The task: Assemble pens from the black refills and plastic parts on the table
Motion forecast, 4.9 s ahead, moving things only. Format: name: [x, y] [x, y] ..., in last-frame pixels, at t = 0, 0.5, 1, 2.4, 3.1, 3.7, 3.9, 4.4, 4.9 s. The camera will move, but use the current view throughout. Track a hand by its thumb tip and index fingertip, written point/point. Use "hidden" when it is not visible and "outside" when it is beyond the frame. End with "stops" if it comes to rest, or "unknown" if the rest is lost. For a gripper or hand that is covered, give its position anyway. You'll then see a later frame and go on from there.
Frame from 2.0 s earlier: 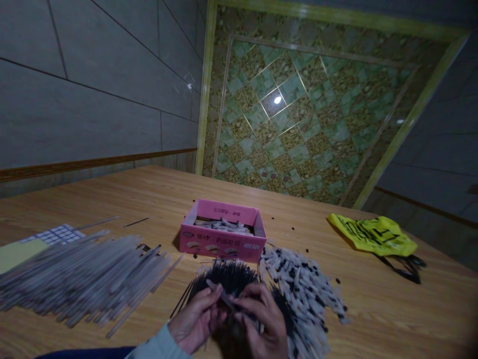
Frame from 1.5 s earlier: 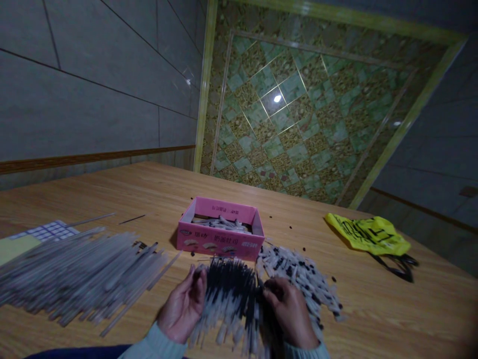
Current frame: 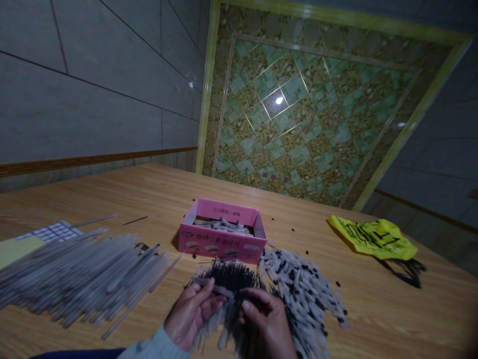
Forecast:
black pen refill: [243, 294] [241, 299] [239, 301] [229, 298] [221, 294] [212, 287] stops
right hand: [243, 305]/[242, 297] [238, 307]/[240, 304] [240, 305]/[239, 306] [245, 300]/[247, 323] [242, 299]/[243, 328] [246, 342]/[232, 345] [247, 322]/[240, 315] [237, 310]/[234, 307] [235, 309]/[235, 323]

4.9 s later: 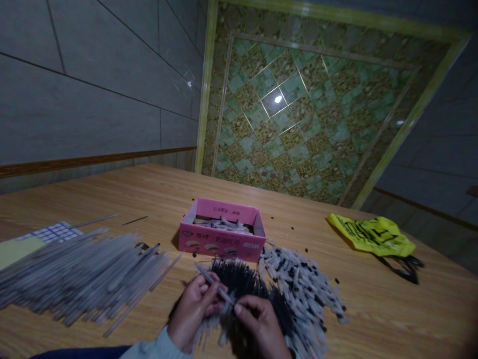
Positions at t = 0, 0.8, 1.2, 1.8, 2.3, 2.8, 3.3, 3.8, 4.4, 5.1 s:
translucent pen barrel: [214, 284] [215, 283] [217, 284] [226, 286] [234, 293] [235, 300] [233, 302] [246, 226] hidden hidden
translucent pen barrel: [167, 272] [167, 272] [167, 272] [167, 272] [167, 272] [167, 272] [167, 272] [172, 263] [178, 261] [212, 274]
black pen refill: [214, 284] [215, 283] [217, 284] [226, 286] [234, 293] [235, 300] [233, 302] [246, 226] hidden hidden
translucent pen cap: hidden hidden hidden [257, 290] [253, 289] [249, 295] [246, 299] [253, 225] hidden hidden
left hand: [220, 281]/[218, 281] [220, 283]/[220, 279] [221, 283]/[222, 280] [223, 289]/[231, 280] [220, 296]/[235, 291] [222, 302]/[233, 311] [221, 305]/[235, 309] [169, 268]/[173, 257] [175, 271]/[183, 265] [217, 273]/[217, 274]
right hand: [235, 306]/[235, 320] [238, 302]/[237, 316] [238, 302]/[238, 317] [253, 288]/[251, 284] [257, 288]/[253, 282] [255, 295]/[251, 293] [250, 295]/[248, 301] [255, 225]/[253, 222] [269, 292]/[264, 289] [275, 308]/[272, 304]

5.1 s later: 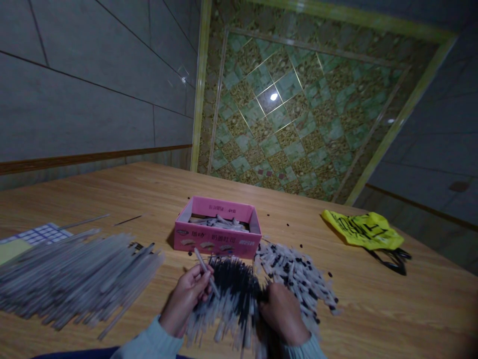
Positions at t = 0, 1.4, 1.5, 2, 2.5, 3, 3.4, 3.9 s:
right hand: [270, 303]/[267, 299] [251, 288]/[249, 281] [253, 288]/[250, 281] [247, 319]/[246, 298] [264, 291]/[265, 272] [240, 308]/[237, 297] [266, 288]/[261, 280] [234, 352]/[221, 354]

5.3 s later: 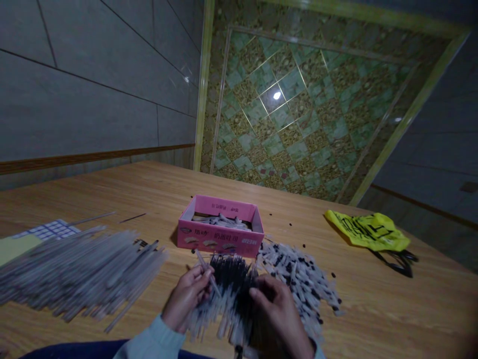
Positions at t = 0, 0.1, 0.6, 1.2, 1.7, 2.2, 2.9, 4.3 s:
translucent pen barrel: [208, 274] [207, 273] [213, 279] [193, 262] [193, 264] [195, 264] [212, 280] [215, 282]
left hand: [214, 272]/[213, 270] [211, 273]/[211, 269] [212, 278]/[214, 274] [185, 270]/[189, 258] [187, 271]/[191, 258] [188, 270]/[193, 259] [220, 277]/[215, 279] [223, 278]/[216, 281]
right hand: [253, 293]/[251, 292] [254, 285]/[252, 282] [247, 300]/[243, 299] [252, 342]/[241, 344] [243, 343]/[241, 351] [247, 340]/[243, 345] [243, 296]/[241, 292] [241, 294]/[241, 298]

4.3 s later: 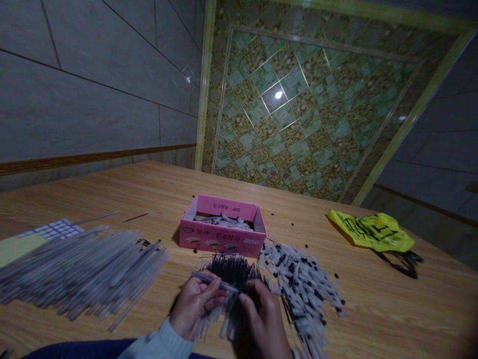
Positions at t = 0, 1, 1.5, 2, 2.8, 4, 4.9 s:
translucent pen barrel: [217, 282] [217, 285] [215, 283] [216, 284] [214, 279] [236, 293] [234, 286]
black pen refill: [238, 290] [223, 287] [217, 284] [217, 285] [214, 279] [236, 293] [234, 286]
left hand: [225, 278]/[218, 282] [225, 281]/[217, 283] [225, 280]/[217, 282] [225, 280]/[217, 281] [218, 273]/[223, 277] [230, 295]/[238, 292] [215, 276]/[220, 275]
right hand: [243, 295]/[244, 299] [245, 291]/[246, 312] [241, 294]/[243, 306] [241, 295]/[241, 308] [278, 289]/[270, 292] [257, 282]/[257, 280] [259, 280]/[260, 276]

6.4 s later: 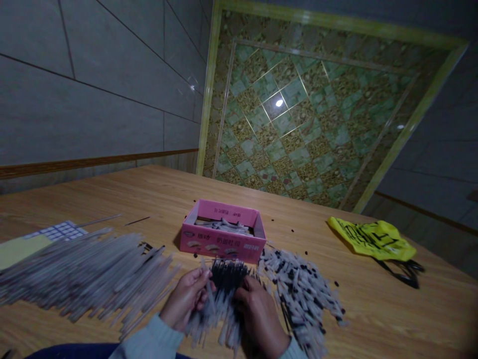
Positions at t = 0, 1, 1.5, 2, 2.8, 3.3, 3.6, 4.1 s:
translucent pen barrel: [208, 288] [211, 281] [212, 281] [213, 282] [194, 268] [213, 278] [218, 285] [218, 285]
left hand: [213, 269]/[212, 276] [211, 273]/[209, 272] [208, 274]/[209, 270] [213, 280]/[212, 276] [189, 274]/[194, 264] [208, 280]/[207, 276] [216, 285]/[215, 282] [218, 283]/[216, 283]
right hand: [243, 303]/[236, 307] [255, 296]/[247, 284] [276, 297]/[275, 292] [265, 310]/[263, 303] [254, 317]/[251, 317] [246, 300]/[249, 297] [247, 298]/[247, 288] [251, 290]/[251, 285]

